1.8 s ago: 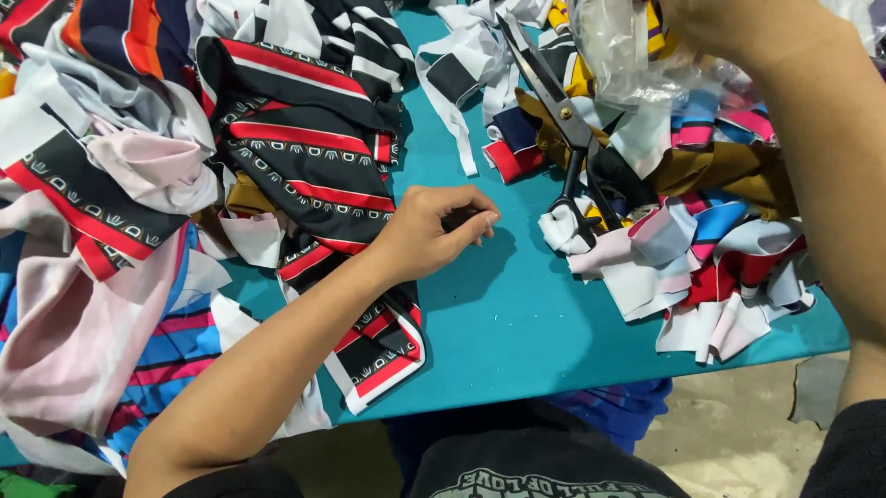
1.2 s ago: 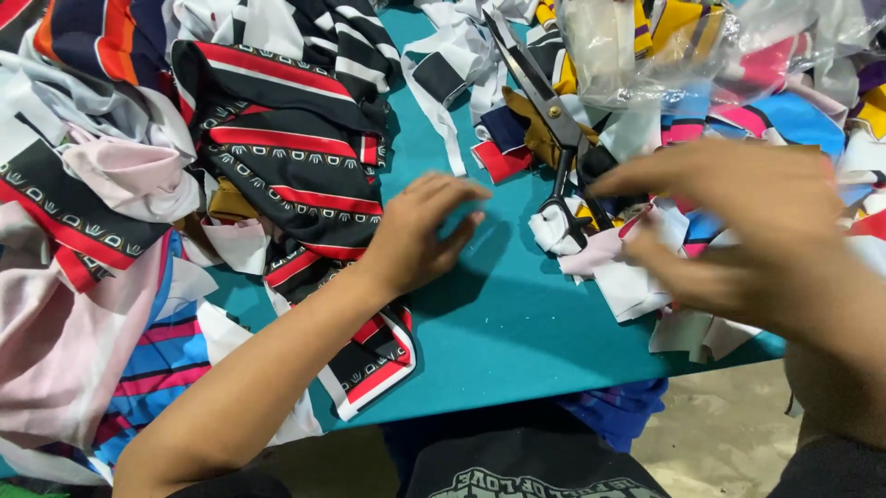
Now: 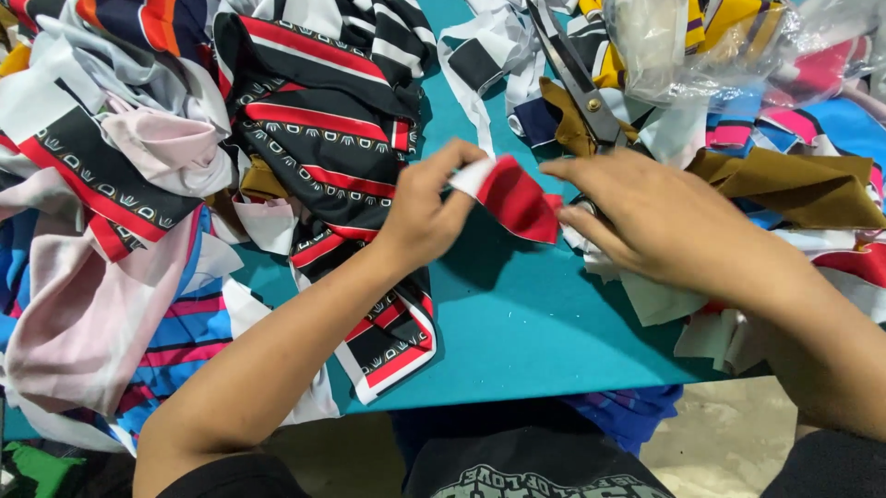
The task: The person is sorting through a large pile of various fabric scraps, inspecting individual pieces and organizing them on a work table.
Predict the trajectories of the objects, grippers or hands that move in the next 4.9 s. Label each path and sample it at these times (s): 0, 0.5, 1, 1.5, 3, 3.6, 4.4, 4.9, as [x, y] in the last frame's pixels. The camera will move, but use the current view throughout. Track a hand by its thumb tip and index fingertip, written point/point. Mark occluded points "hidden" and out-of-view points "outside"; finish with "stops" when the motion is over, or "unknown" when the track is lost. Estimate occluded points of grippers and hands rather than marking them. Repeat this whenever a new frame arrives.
red fabric strip with white ends: [512, 198] [492, 202] [493, 203] [493, 212] [547, 194] [536, 177] [562, 207] [578, 184]
left hand: [482, 179]/[494, 169] [440, 177]/[464, 147] [514, 201]/[504, 189] [475, 152]/[474, 154] [528, 226]/[527, 162] [517, 125]/[520, 97] [579, 182]/[594, 160] [583, 130]/[607, 114]
right hand: [556, 219]/[545, 167] [580, 179]/[624, 218] [507, 219]/[502, 175] [528, 241]/[511, 237] [567, 151]/[550, 149] [563, 196]/[551, 185] [569, 203]/[546, 143] [571, 213]/[553, 224]

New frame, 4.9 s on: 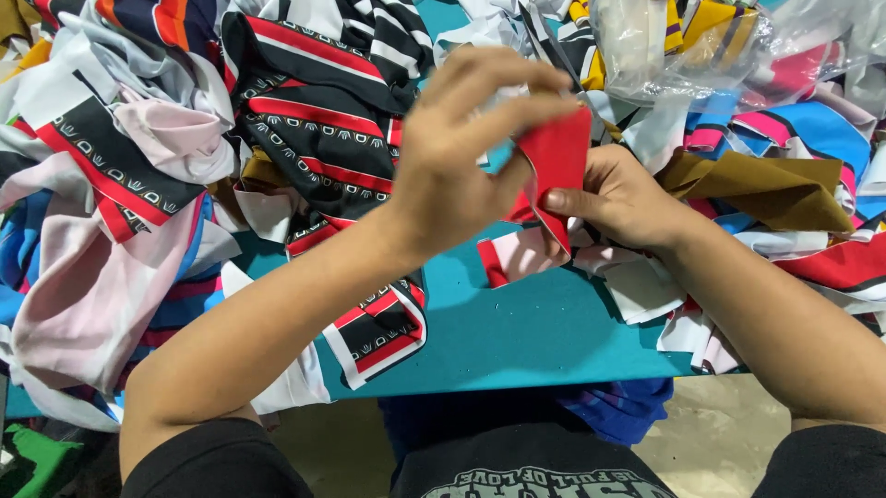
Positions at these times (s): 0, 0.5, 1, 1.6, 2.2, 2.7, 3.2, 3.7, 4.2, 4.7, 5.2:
red fabric strip with white ends: [551, 173] [429, 101] [494, 204] [481, 233] [521, 244] [520, 231] [499, 212] [493, 212] [489, 204] [474, 218] [485, 223]
left hand: [553, 120]/[570, 103] outside [452, 192]/[459, 137] [442, 201]/[439, 211] [522, 230]/[518, 210] [526, 240]/[515, 223] [509, 246]/[499, 218] [512, 231]/[515, 213] [488, 223]/[476, 206] [469, 227]/[467, 216] [512, 216]/[505, 196]
right hand: [547, 202]/[532, 214] [558, 195]/[524, 172] [543, 211]/[536, 223] [525, 241]/[526, 247] [522, 217]/[519, 235] [521, 201]/[509, 203] [532, 167]/[516, 169] [524, 177]/[514, 177] [529, 174]/[530, 164] [527, 175]/[526, 168] [508, 196]/[484, 221]

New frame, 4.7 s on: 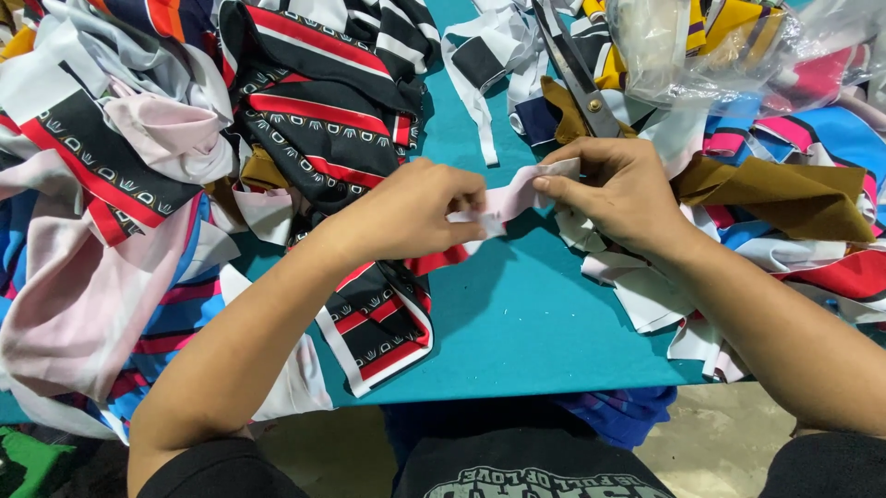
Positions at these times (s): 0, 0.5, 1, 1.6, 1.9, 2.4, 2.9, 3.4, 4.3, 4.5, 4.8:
red fabric strip with white ends: [485, 221] [498, 228] [506, 217] [501, 220] [487, 243] [482, 219] [494, 232] [505, 242] [503, 216] [517, 221] [533, 193]
left hand: [479, 231]/[478, 220] [526, 222]/[519, 201] [532, 221]/[500, 191] [536, 232]/[511, 190] [526, 218]/[518, 204] [503, 208]/[504, 197] [522, 237]/[520, 225] [525, 242]/[526, 233] [452, 194]/[456, 193] [442, 224]/[449, 210] [447, 167]/[461, 153]
right hand: [540, 178]/[539, 170] [522, 201]/[496, 225] [524, 246]/[493, 221] [520, 212]/[500, 247] [536, 201]/[526, 243] [556, 179]/[534, 207] [534, 234]/[497, 186] [532, 247]/[530, 248] [614, 223]/[604, 231] [641, 216]/[624, 226] [672, 210]/[646, 200]

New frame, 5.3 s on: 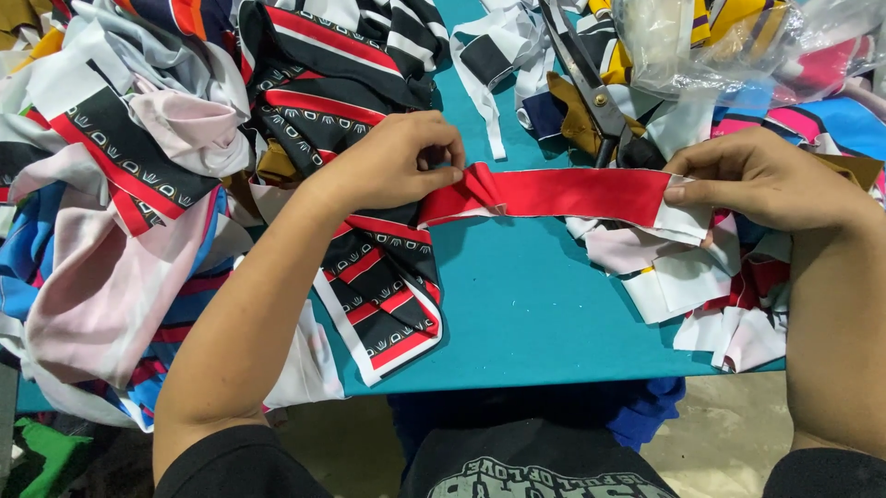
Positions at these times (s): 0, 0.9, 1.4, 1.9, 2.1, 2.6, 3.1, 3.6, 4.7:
red fabric strip with white ends: [551, 194] [559, 182] [545, 169] [522, 169] [446, 178] [353, 192] [390, 175] [415, 193] [454, 191]
left hand: [455, 177]/[462, 169] [333, 207]/[316, 217] [302, 179]/[302, 163] [283, 149]/[277, 104] [223, 130]/[215, 104] [130, 81]/[133, 80] [147, 74]/[152, 82] [218, 125]/[223, 113] [338, 68]/[330, 44]
right hand: [677, 197]/[656, 198] [799, 145]/[782, 149] [785, 155]/[766, 157] [753, 184]/[742, 184] [685, 216]/[660, 214] [557, 250]/[547, 258] [624, 219]/[599, 222] [623, 212]/[606, 215] [621, 187]/[605, 186]

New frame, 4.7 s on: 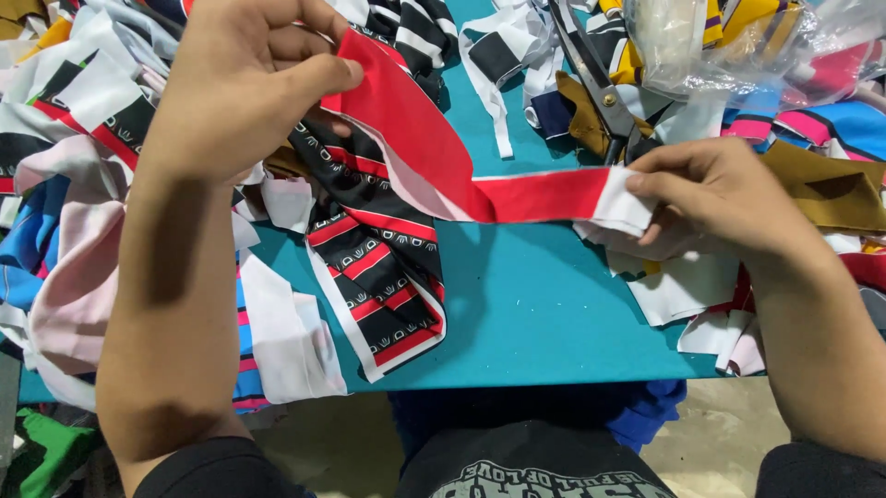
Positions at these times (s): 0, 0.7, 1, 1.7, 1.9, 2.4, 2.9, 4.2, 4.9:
red fabric strip with white ends: [464, 187] [403, 189] [441, 204] [572, 207] [573, 209] [572, 223] [568, 242] [531, 187] [499, 185]
left hand: [352, 59]/[343, 34] [220, 90]/[218, 66] [310, 113]/[319, 83] [570, 202]/[592, 178] [583, 209]/[597, 182] [578, 208]/[611, 121] [582, 250]/[598, 206] [484, 184]/[481, 179] [428, 201]/[435, 183]
right hand: [631, 185]/[614, 184] [610, 201]/[602, 210] [610, 202]/[600, 212] [598, 205]/[578, 205] [597, 209]/[578, 204] [585, 205]/[579, 216] [610, 221]/[592, 218] [613, 196]/[608, 181] [576, 178]/[566, 161]

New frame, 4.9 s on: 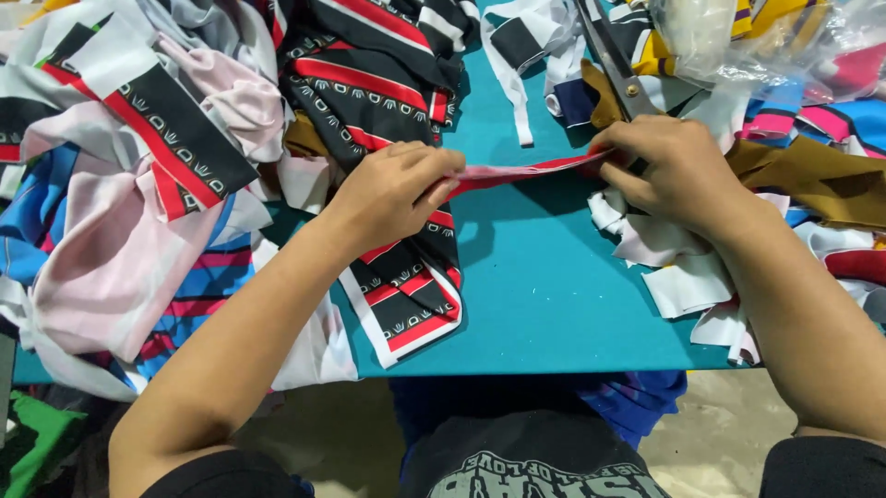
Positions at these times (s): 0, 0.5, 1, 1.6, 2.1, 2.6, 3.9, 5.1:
red fabric strip with white ends: [523, 172] [529, 172] [525, 173] [519, 175] [512, 169] [515, 172] [550, 170] [559, 179]
left hand: [452, 185]/[461, 166] [454, 196]/[465, 174] [465, 213]/[467, 188] [448, 209]/[441, 194] [435, 196]/[435, 167] [439, 193]/[434, 173] [452, 185]/[455, 162] [488, 250]/[485, 219]
right hand: [599, 167]/[590, 150] [608, 162]/[597, 148] [608, 166]/[598, 145] [603, 173]/[590, 155] [604, 171]/[594, 150] [605, 169]/[600, 149] [633, 150]/[626, 140] [632, 147]/[639, 135]

